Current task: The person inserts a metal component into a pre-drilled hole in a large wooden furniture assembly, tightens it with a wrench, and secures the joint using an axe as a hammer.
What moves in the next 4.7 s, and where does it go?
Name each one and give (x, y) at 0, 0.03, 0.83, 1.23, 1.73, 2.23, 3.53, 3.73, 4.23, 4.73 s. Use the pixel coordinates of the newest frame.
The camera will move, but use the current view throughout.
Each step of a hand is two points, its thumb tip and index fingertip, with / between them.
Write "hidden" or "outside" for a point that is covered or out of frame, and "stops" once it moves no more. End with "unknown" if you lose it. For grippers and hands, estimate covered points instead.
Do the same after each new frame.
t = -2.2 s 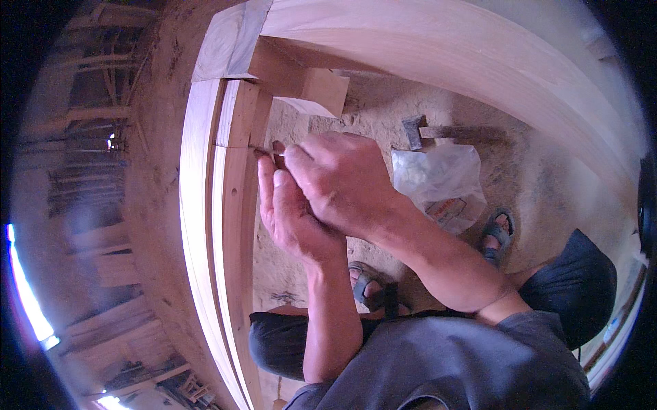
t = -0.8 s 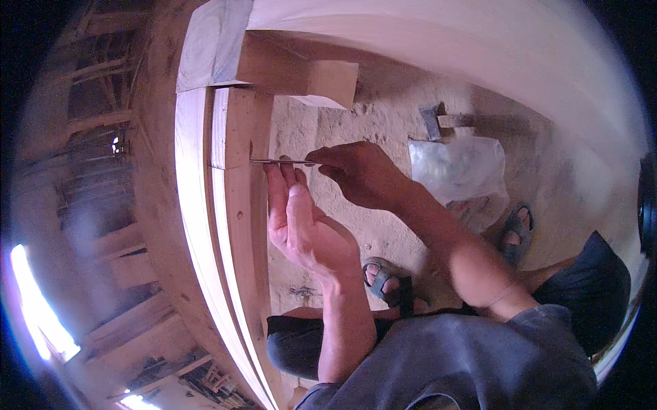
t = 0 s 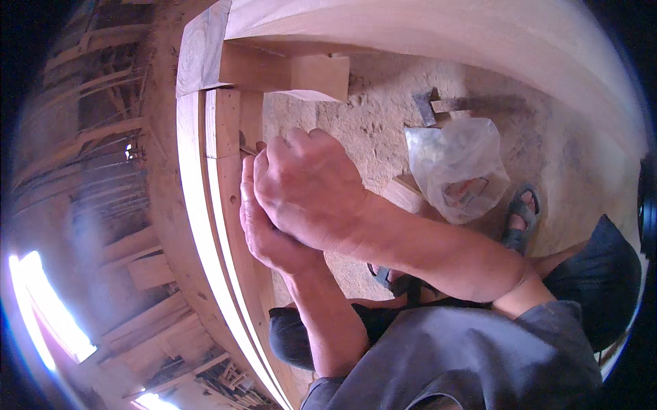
metal combination wrench: (253, 153) (252, 153) (280, 135) (263, 150) (276, 145) (286, 138) (283, 146) (301, 130) (295, 128) (284, 141)
left hand: (241, 196)/(252, 157) (240, 198)/(251, 159) (276, 177)/(279, 139) (253, 197)/(263, 151) (268, 194)/(274, 148) (276, 183)/(285, 143) (264, 195)/(280, 151) (277, 175)/(301, 138) (271, 182)/(287, 141) (271, 189)/(286, 148)
right hand: (275, 186)/(280, 177) (274, 186)/(279, 177) (304, 148)/(289, 132) (279, 181)/(278, 151) (290, 171)/(290, 144) (302, 154)/(299, 136) (298, 167)/(296, 146) (315, 141)/(304, 124) (309, 148)/(308, 128) (290, 164)/(302, 146)

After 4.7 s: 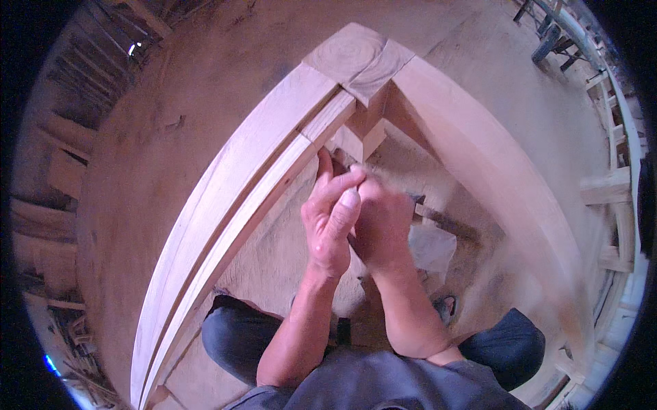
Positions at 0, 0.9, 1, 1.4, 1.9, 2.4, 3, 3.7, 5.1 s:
metal combination wrench: (346, 167) (356, 168) (355, 168) (357, 168) (352, 160) (363, 166) (360, 169) (356, 163) (361, 169)
left hand: (351, 199)/(363, 177) (377, 201)/(382, 188) (377, 196)/(379, 181) (370, 195)/(375, 183) (370, 184)/(374, 167) (385, 190)/(385, 179) (373, 194)/(381, 191) (370, 193)/(374, 178) (375, 194)/(379, 186)
right hand: (340, 187)/(353, 180) (353, 186)/(356, 168) (352, 181)/(354, 165) (354, 189)/(365, 185) (361, 184)/(367, 182) (359, 178)/(363, 166) (360, 188)/(370, 184) (356, 185)/(367, 177) (358, 186)/(363, 177)

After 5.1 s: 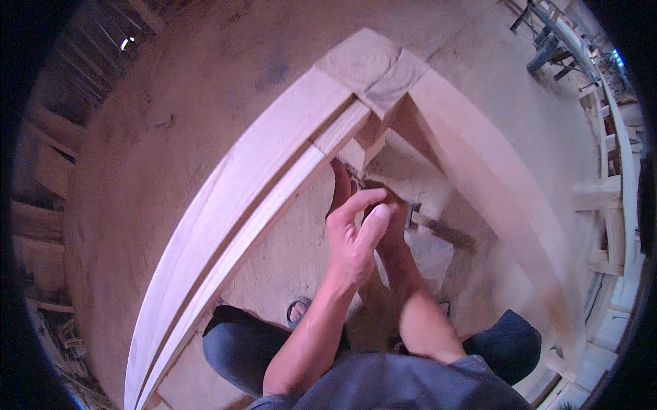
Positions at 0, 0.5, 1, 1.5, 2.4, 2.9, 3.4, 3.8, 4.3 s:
left hand: (380, 211)/(381, 202) (377, 219)/(381, 198) (389, 216)/(391, 207) (386, 211)/(393, 201) (406, 220)/(402, 210) (393, 220)/(393, 205) (404, 217)/(398, 204) (391, 210)/(385, 191) (385, 210)/(377, 192)
right hand: (357, 199)/(361, 190) (360, 203)/(362, 193) (365, 200)/(363, 194) (366, 201)/(377, 202) (368, 206)/(366, 199) (366, 204)/(372, 200) (373, 204)/(378, 195) (366, 197)/(374, 195) (361, 195)/(367, 196)

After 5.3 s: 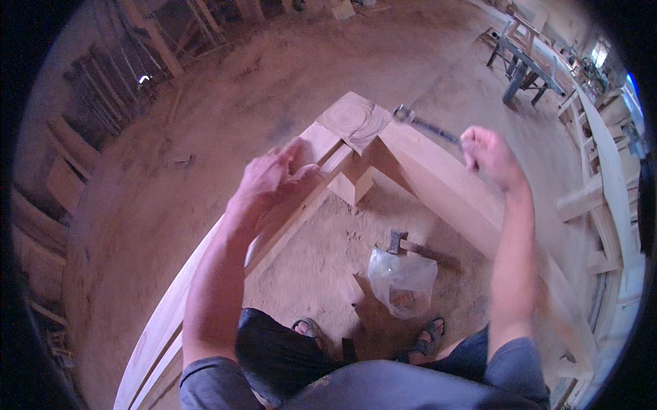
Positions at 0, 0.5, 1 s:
metal combination wrench: (436, 129) (461, 160) (469, 169)
left hand: (310, 171)/(297, 145) (282, 210)/(253, 180) (259, 254)/(233, 228)
right hand: (463, 143)/(462, 151) (481, 169)/(480, 175) (485, 188)/(482, 175)

